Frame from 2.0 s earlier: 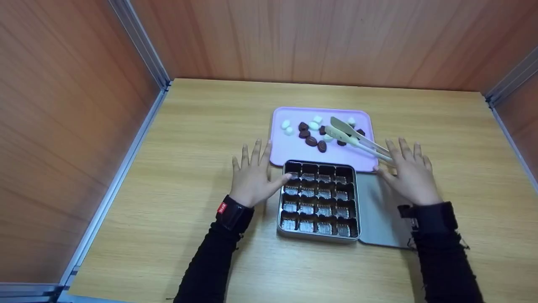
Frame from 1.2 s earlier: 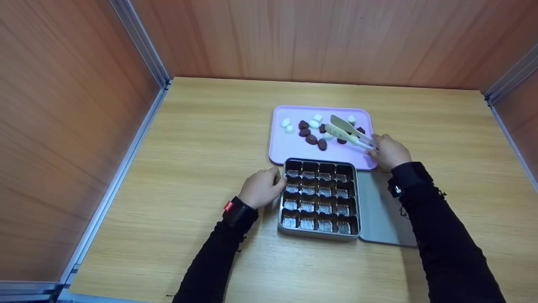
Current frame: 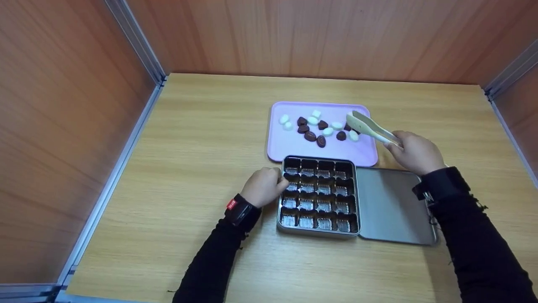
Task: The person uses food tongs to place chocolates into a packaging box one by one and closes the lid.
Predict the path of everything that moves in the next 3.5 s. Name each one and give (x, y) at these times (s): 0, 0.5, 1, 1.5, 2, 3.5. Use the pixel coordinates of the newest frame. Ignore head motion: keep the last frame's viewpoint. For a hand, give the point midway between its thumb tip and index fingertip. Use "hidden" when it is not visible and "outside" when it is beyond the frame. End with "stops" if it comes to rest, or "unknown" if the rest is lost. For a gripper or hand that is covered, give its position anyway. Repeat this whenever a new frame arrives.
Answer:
pale green food tongs: (390, 140) (394, 155) (395, 155) (393, 157) (354, 170) (349, 165)
white oval chocolate: (354, 136) (348, 133) (341, 130) (335, 126) (291, 160) hidden
right hand: (385, 142) (390, 161) (386, 157) (376, 154) (338, 169) (331, 168)

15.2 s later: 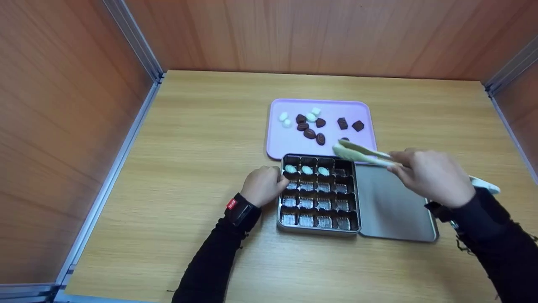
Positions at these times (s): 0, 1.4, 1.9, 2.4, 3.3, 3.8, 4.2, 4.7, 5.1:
pale green food tongs: (410, 167) (402, 162) (404, 162) (403, 145) (393, 154) (360, 179) (354, 179) (349, 175) (349, 174)
white rounded chocolate: (338, 148) (337, 167) (339, 169) stops
round dark chocolate: (345, 140) (345, 140) (345, 140) (345, 140) (338, 136) (290, 174) (288, 178) stops
right hand: (386, 162) (382, 171) (383, 171) (384, 148) (373, 153) (338, 176) (331, 179) stops

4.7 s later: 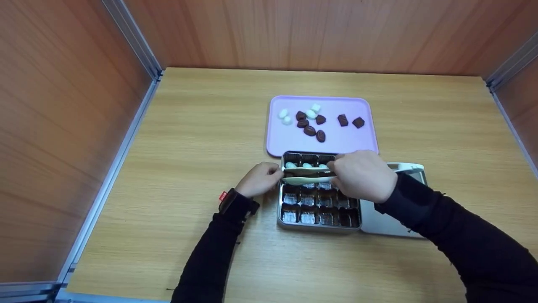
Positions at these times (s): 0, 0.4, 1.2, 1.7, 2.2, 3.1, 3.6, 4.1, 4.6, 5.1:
pale green food tongs: (350, 172) (349, 171) (350, 169) (376, 149) (408, 137) (399, 149) (381, 176) (377, 178) (369, 173) (363, 167)
square dark chocolate: (358, 122) (358, 122) (358, 122) (358, 122) (358, 122) (337, 129) (308, 170) (305, 176) stops
right hand: (331, 179) (331, 179) (329, 175) (349, 150) (393, 140) (380, 147) (356, 173) (351, 179) stops

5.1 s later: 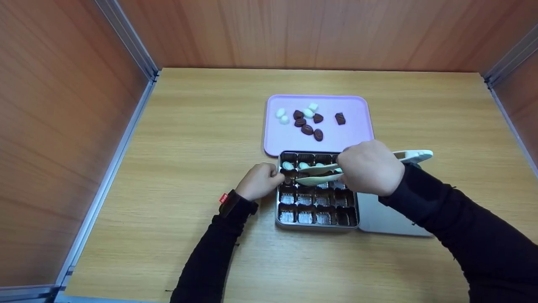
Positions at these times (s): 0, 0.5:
pale green food tongs: (360, 167) (369, 157)
right hand: (345, 177) (346, 165)

